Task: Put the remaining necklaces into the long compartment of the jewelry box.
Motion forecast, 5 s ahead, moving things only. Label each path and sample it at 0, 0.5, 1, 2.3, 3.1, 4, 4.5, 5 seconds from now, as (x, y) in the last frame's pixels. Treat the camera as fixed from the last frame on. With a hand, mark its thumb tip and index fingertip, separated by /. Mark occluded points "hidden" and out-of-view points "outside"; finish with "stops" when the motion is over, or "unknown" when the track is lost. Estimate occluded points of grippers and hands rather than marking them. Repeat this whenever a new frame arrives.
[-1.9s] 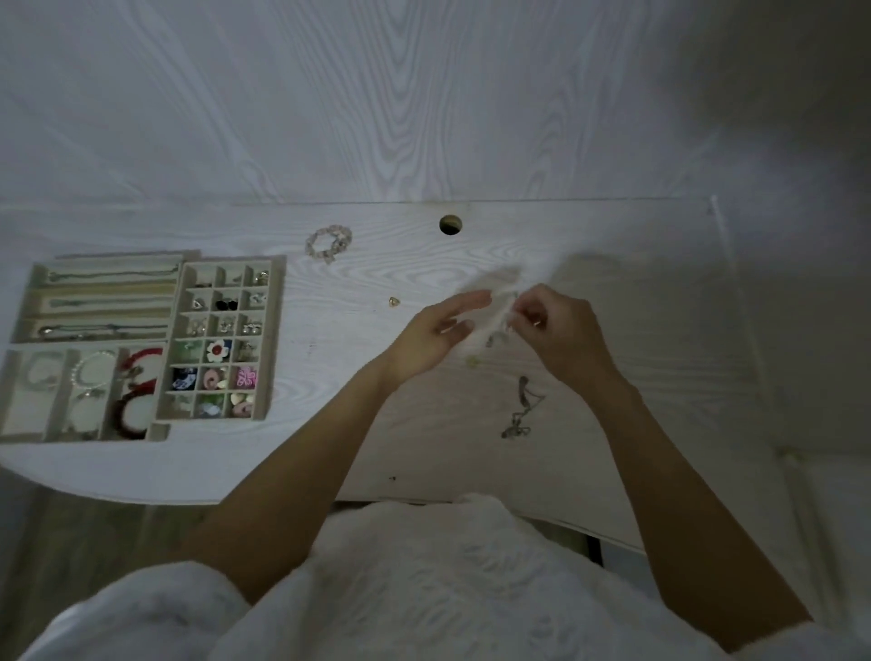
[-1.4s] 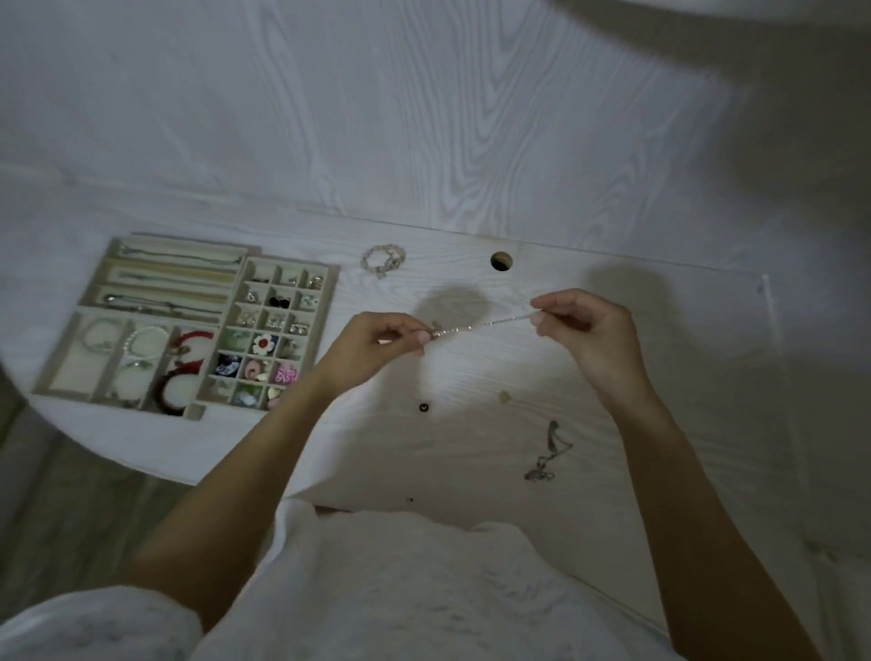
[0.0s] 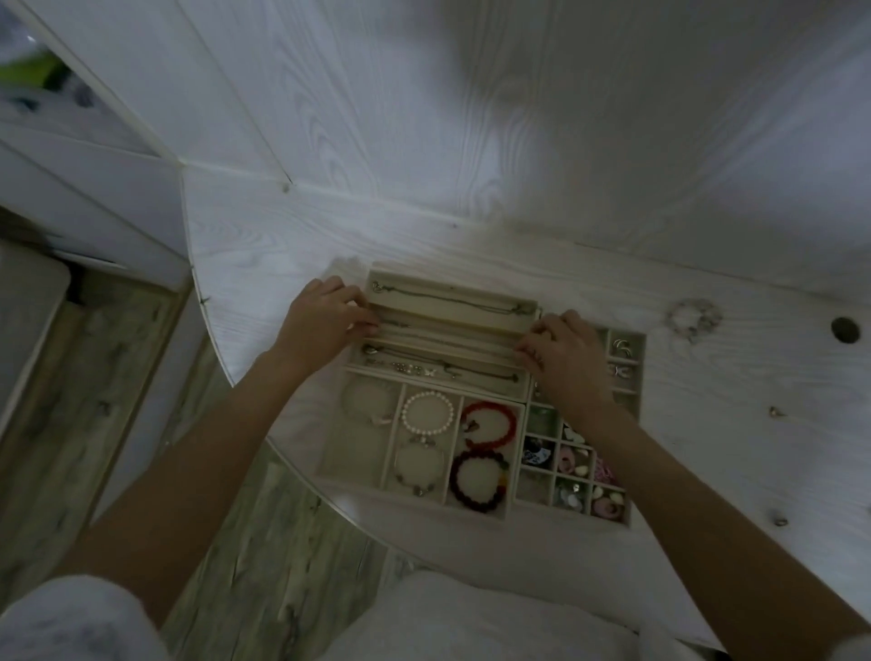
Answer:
pale pink bead bracelet: (693, 319) (693, 319) (693, 319) (702, 318) (726, 441) (351, 450) stops
left hand: (375, 327)/(370, 326) (359, 349)/(366, 335) (352, 346)/(360, 342) (688, 339)/(691, 312) (713, 402)/(734, 427) (302, 461)/(311, 445) (332, 464)/(338, 460) (334, 467)/(342, 450)
right hand: (523, 358)/(531, 354) (512, 370)/(508, 366) (529, 369)/(527, 367) (802, 431)/(793, 398) (761, 420)/(748, 427) (381, 442)/(377, 433) (371, 478)/(379, 473) (365, 484)/(374, 477)

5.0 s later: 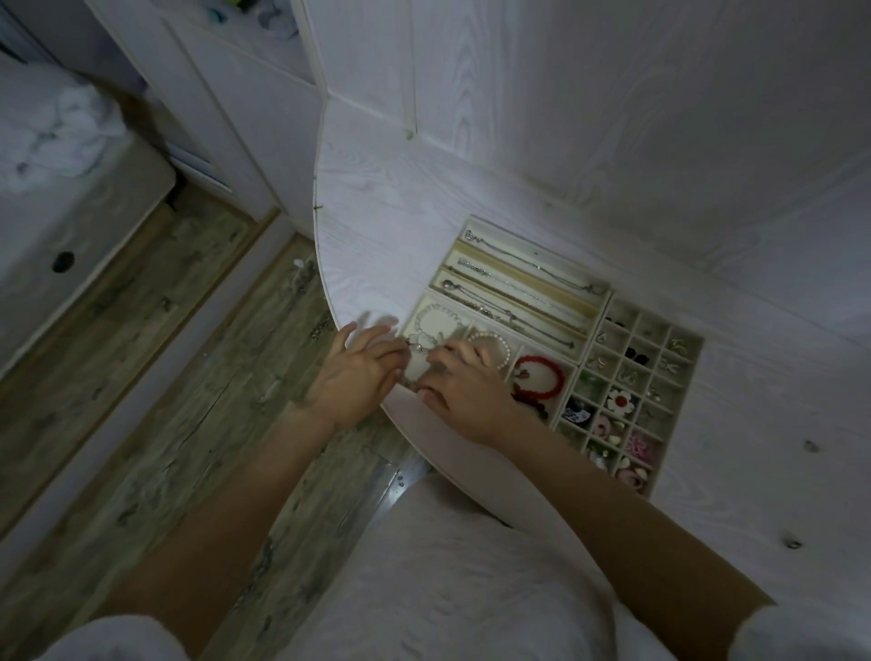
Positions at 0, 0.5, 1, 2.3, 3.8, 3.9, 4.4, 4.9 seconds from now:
dark thin chain necklace: outside outside outside (866, 613) (570, 302) (557, 282) (531, 263) (531, 270)
left hand: (400, 366)/(404, 360) (605, 405)/(604, 397) outside (835, 594)/(837, 585) (499, 287)/(499, 278) (483, 268)/(483, 259) (462, 244)/(464, 238) (475, 240)/(475, 239)
right hand: (423, 387)/(425, 391) (617, 422)/(599, 409) outside outside (658, 310)/(658, 310) (643, 295)/(640, 294) (603, 292)/(601, 291) (596, 298)/(598, 295)

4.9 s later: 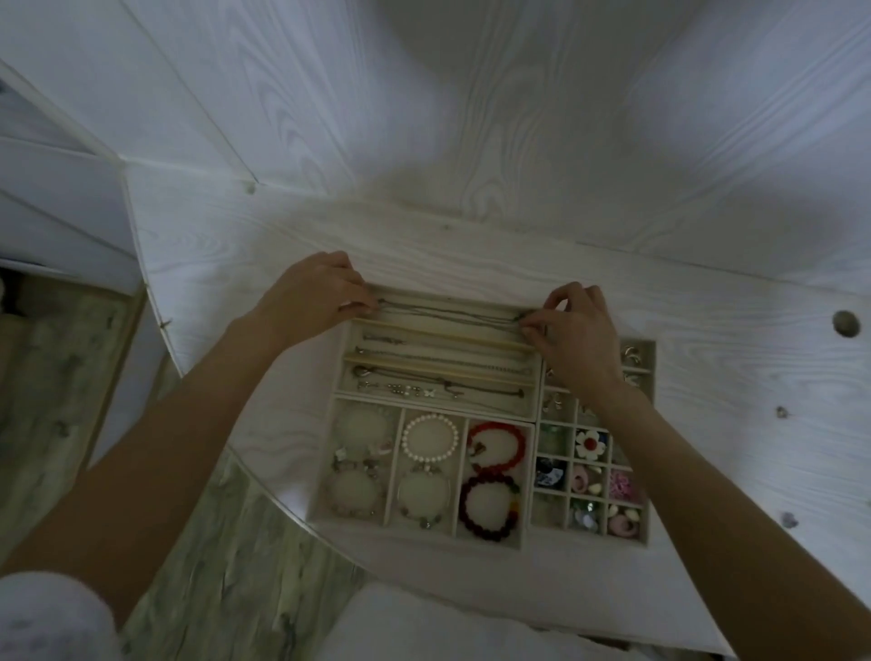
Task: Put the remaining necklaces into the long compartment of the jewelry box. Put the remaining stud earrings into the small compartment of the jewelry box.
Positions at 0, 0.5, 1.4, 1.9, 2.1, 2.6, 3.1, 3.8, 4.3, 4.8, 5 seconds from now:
triangular stud earring: (781, 412) (781, 412) (781, 412) (781, 412) (781, 412) (781, 412) (781, 412) (776, 415) (678, 405) (564, 379) (566, 379)
left hand: (372, 309)/(372, 306) (366, 318)/(367, 307) (360, 320)/(367, 316) (365, 311)/(366, 306) (411, 297)/(399, 300) (714, 476)/(713, 456) (713, 487)/(715, 447) (716, 482)/(709, 447) (565, 447)/(541, 431) (541, 439)/(528, 426) (540, 440)/(528, 426)
right hand: (530, 329)/(531, 325) (527, 333)/(526, 330) (526, 333)/(524, 333) (526, 319)/(527, 316) (562, 318)/(559, 315) (815, 527)/(801, 513) (829, 445)/(816, 430) (796, 418)/(790, 420) (684, 408)/(678, 402) (566, 376)/(557, 371) (580, 365)/(575, 358)

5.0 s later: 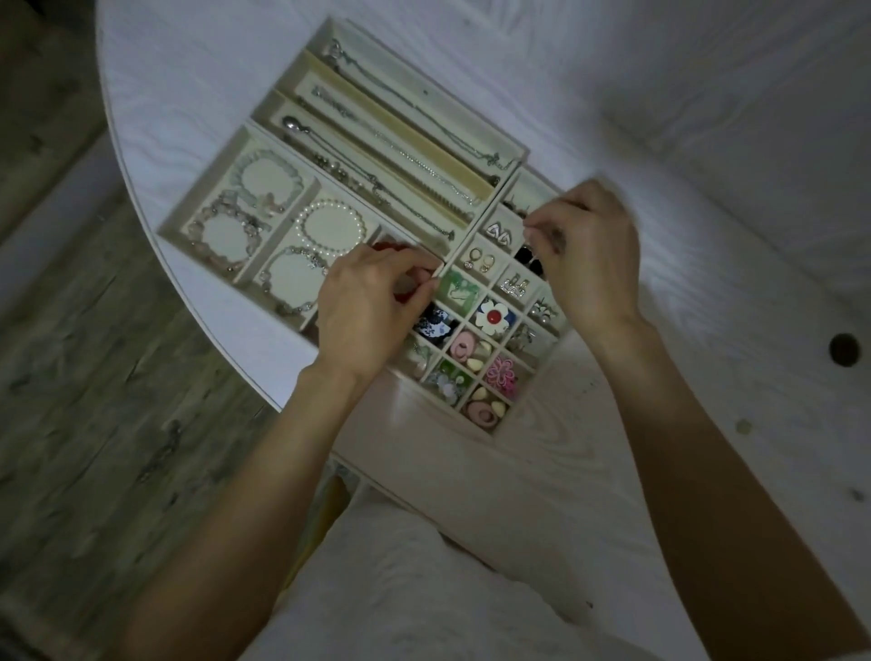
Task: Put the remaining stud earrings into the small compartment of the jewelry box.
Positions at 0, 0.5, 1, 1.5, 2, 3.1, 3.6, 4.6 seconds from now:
round black and gold stud earring: (743, 427) (743, 427) (743, 427) (743, 427) hidden (637, 377) (582, 299) (568, 287)
left hand: (440, 279)/(436, 261) (438, 278)/(434, 262) (439, 277)/(437, 261) (524, 340)/(511, 312) (530, 378)/(535, 345) (442, 305)/(437, 279) (415, 304)/(418, 287) (418, 297)/(412, 290)
right hand: (528, 225)/(527, 218) (508, 216)/(507, 220) (510, 216)/(512, 215) (647, 305)/(639, 292) (736, 416)/(738, 412) (643, 374)/(638, 371) (588, 296)/(580, 290) (576, 276)/(575, 275)

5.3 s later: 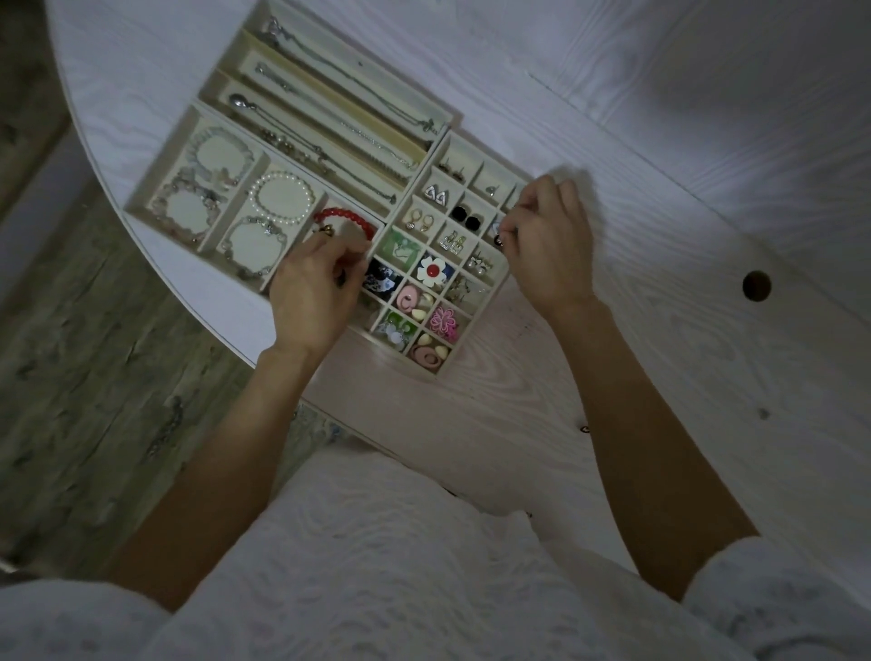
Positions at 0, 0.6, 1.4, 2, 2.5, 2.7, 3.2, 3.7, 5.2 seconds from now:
small silver stud earring: (764, 413) (764, 413) (764, 413) (649, 387) (624, 388) (622, 386) (533, 320) (501, 177) (479, 186)
left hand: (362, 260)/(359, 248) (362, 258)/(361, 245) (496, 316)/(490, 286) (477, 300)/(492, 282) (475, 306)/(489, 286) (467, 327)/(475, 300) (386, 287)/(382, 268) (373, 249)/(373, 228) (373, 249)/(372, 228)
right hand: (508, 228)/(512, 227) (500, 223)/(498, 224) (663, 380)/(654, 366) (652, 408)/(651, 399) (628, 401)/(628, 395) (631, 396)/(624, 388) (547, 328)/(535, 321) (503, 184)/(496, 176) (487, 172)/(489, 168)

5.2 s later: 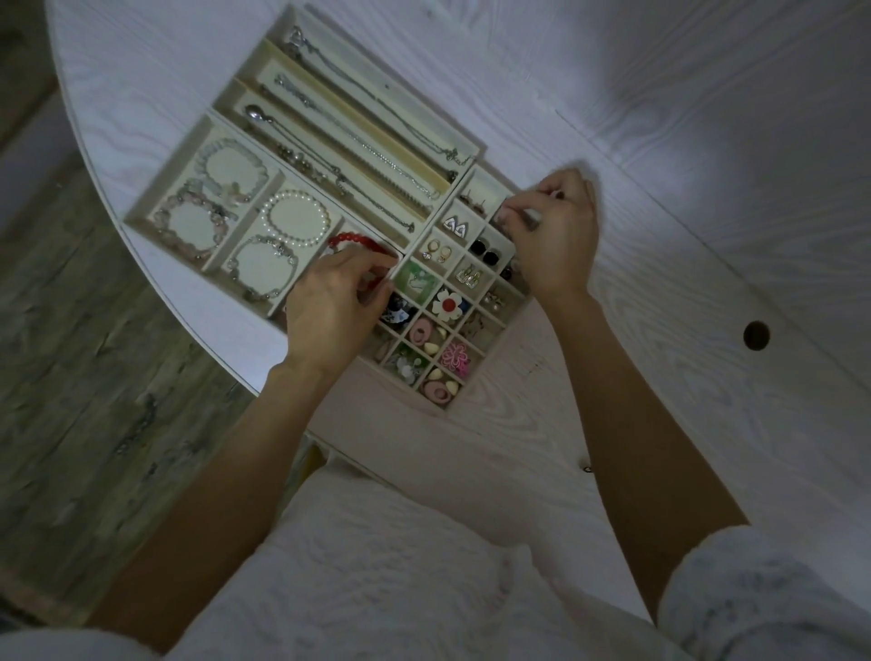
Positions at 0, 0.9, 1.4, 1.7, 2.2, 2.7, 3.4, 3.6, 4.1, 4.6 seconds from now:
round black and gold stud earring: (588, 467) (567, 440) (528, 299) (528, 289) (517, 282) stops
left hand: (390, 280)/(390, 258) (477, 378)/(485, 344) (411, 305)/(406, 284) (380, 285)/(374, 268) (380, 276)/(375, 257) (374, 266)/(376, 255) (383, 273)/(378, 262) (383, 270)/(380, 259) (391, 280)/(391, 263) (390, 275)/(389, 260)
right hand: (508, 209)/(510, 204) (565, 443)/(567, 438) (536, 298)/(529, 297) (538, 285)/(524, 276) (530, 277)/(524, 275) (522, 273)/(516, 275) (531, 269)/(516, 266) (529, 267)/(530, 258) (533, 269)/(531, 254) (534, 269)/(539, 251)

